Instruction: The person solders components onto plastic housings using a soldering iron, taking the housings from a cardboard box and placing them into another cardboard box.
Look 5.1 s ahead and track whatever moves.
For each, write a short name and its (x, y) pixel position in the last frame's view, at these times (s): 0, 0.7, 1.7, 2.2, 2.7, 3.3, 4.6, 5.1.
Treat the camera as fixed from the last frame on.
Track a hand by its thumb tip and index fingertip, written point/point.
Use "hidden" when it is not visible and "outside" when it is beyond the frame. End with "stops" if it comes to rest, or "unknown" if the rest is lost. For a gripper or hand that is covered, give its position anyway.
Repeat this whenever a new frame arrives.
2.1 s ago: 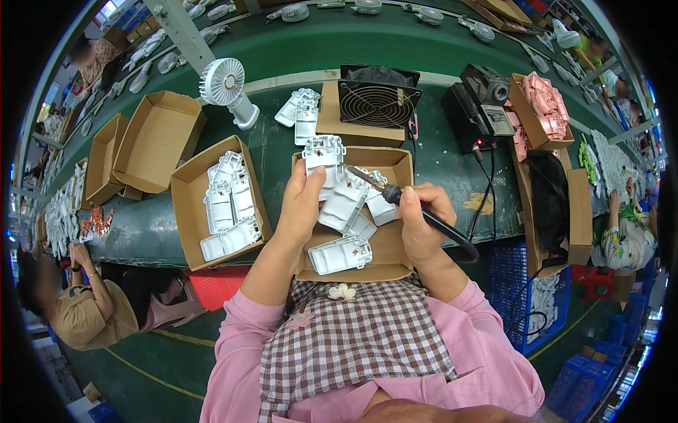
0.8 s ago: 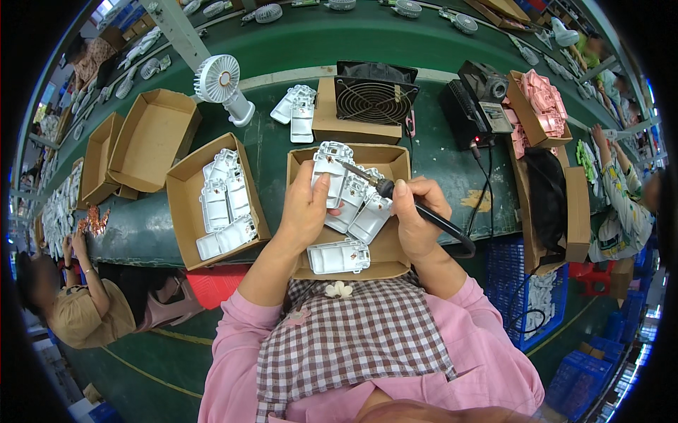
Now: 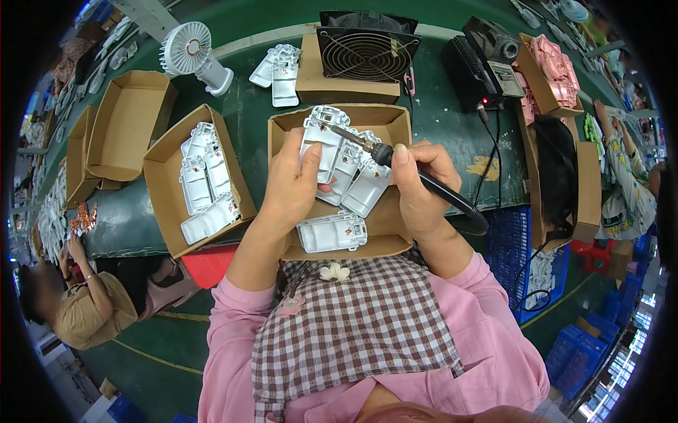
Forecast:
white plastic housing: (320, 145) (321, 151) (359, 183) stops
white plastic housing: hidden (328, 121) (307, 145) (308, 146) (308, 145) (312, 148) (299, 191) (299, 191)
left hand: (318, 144)/(322, 141) (319, 144)/(324, 141) (309, 138)/(317, 132) (311, 139)/(319, 134) (311, 139)/(320, 133) (317, 142)/(324, 140) (198, 189)/(178, 187) (188, 184)/(176, 179)

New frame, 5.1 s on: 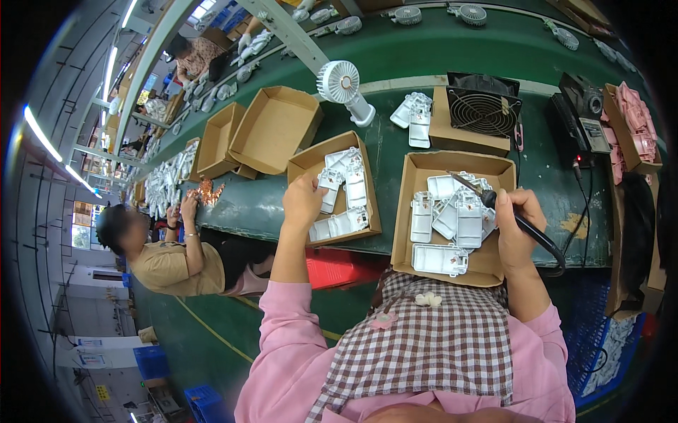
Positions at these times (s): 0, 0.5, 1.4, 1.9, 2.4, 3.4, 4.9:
stack of white plastic housings: (328, 190) (329, 179) (330, 190) (336, 173) (332, 182) (322, 186) (430, 176)
left hand: (323, 192)/(314, 186) (332, 169)/(326, 158) (324, 198)/(313, 180) (333, 183)/(332, 161) (332, 194)/(317, 175) (313, 200)/(336, 165) (445, 191)/(432, 162)

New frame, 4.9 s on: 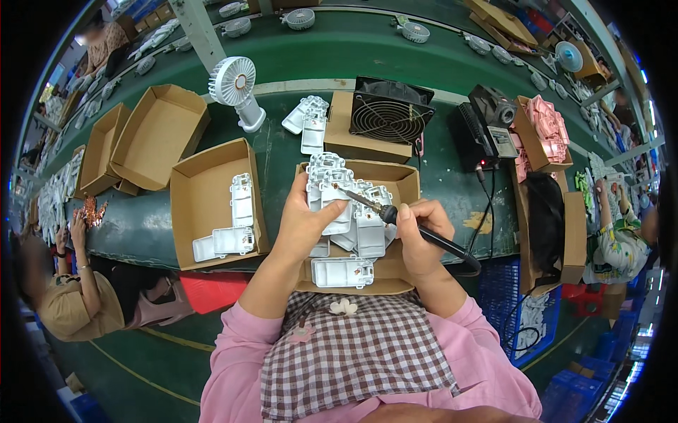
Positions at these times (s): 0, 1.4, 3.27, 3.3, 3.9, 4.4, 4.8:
left hand: (345, 202)/(329, 171) (347, 205)/(332, 176) (328, 192)/(325, 170) (329, 192)/(326, 170) (325, 193)/(322, 171) (325, 192)/(322, 169) (329, 196)/(323, 169)

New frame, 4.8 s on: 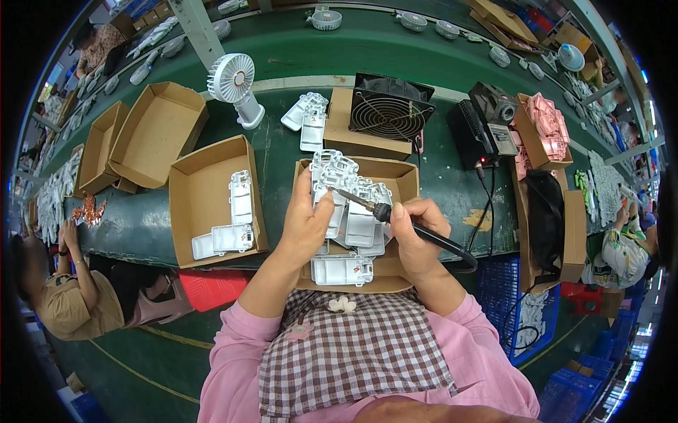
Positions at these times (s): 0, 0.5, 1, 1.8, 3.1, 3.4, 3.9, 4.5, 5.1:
black soldering iron: (400, 222) (400, 221) (415, 226) (408, 224) (405, 221) (404, 221) (420, 226) (411, 223) (405, 221)
left hand: (328, 194)/(323, 166) (330, 197)/(327, 171) (339, 202)/(332, 167) (327, 184)/(327, 169) (332, 191)/(330, 177) (333, 191)/(331, 178) (343, 195)/(334, 170) (333, 181)/(342, 179) (335, 182)/(342, 176)
right hand: (391, 209)/(399, 216) (391, 209)/(398, 216) (412, 213)/(415, 218) (401, 213)/(407, 215) (396, 210)/(403, 215) (394, 210)/(401, 214) (414, 216)/(419, 217) (402, 210)/(409, 214) (396, 210)/(403, 212)

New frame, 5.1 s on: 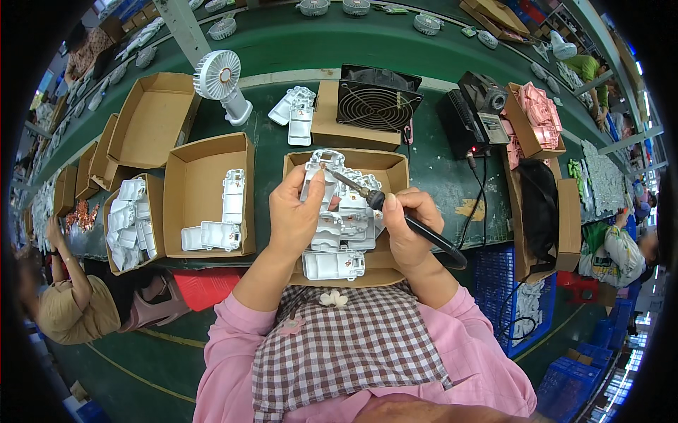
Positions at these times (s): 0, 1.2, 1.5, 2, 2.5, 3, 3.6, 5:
black soldering iron: (395, 211) (392, 209) (411, 213) (417, 212) (413, 209) (411, 209) (411, 210) (423, 215)
stack of white plastic housings: (211, 236) (211, 236) (211, 236) (211, 236) (199, 233) (194, 231) (240, 194) (297, 182)
left hand: (323, 175)/(330, 169) (325, 173)/(333, 169) (325, 174)/(326, 166) (207, 203)/(210, 184) (194, 234)/(185, 222) (196, 238)/(197, 221) (247, 195)/(242, 185) (307, 189)/(301, 156)
right hand: (385, 201)/(392, 203) (382, 201)/(388, 201) (403, 205)/(409, 204) (413, 203)/(417, 201) (409, 198)/(412, 201) (406, 197)/(410, 202) (405, 195)/(408, 201) (421, 202)/(423, 205)

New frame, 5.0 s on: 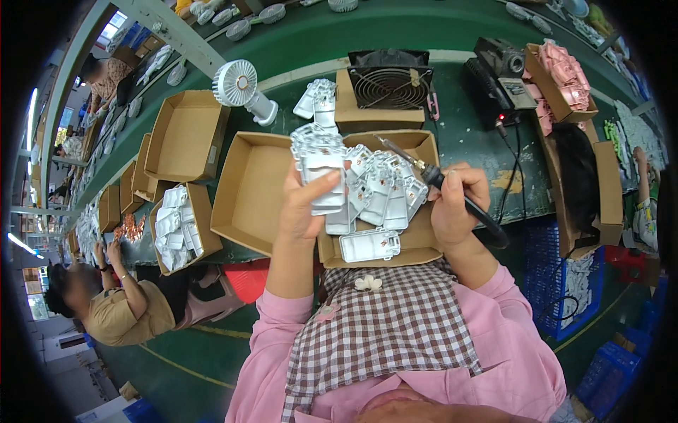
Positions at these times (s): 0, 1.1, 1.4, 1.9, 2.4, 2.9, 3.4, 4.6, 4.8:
black soldering iron: (450, 189) (426, 188) (426, 188) (429, 189) (427, 187) (429, 193) (422, 192) stops
stack of white plastic housings: (321, 169) (341, 165) (343, 165) (345, 166) (344, 166) (340, 164) hidden (341, 164) (341, 165)
left hand: (334, 175)/(326, 145) (360, 170)/(342, 148) unknown
right hand: (447, 176)/(449, 179) (417, 177)/(425, 181) (418, 176)/(424, 181) (420, 175)/(427, 182) (418, 175)/(426, 182) (422, 182)/(427, 185) (412, 180)/(420, 187) stops

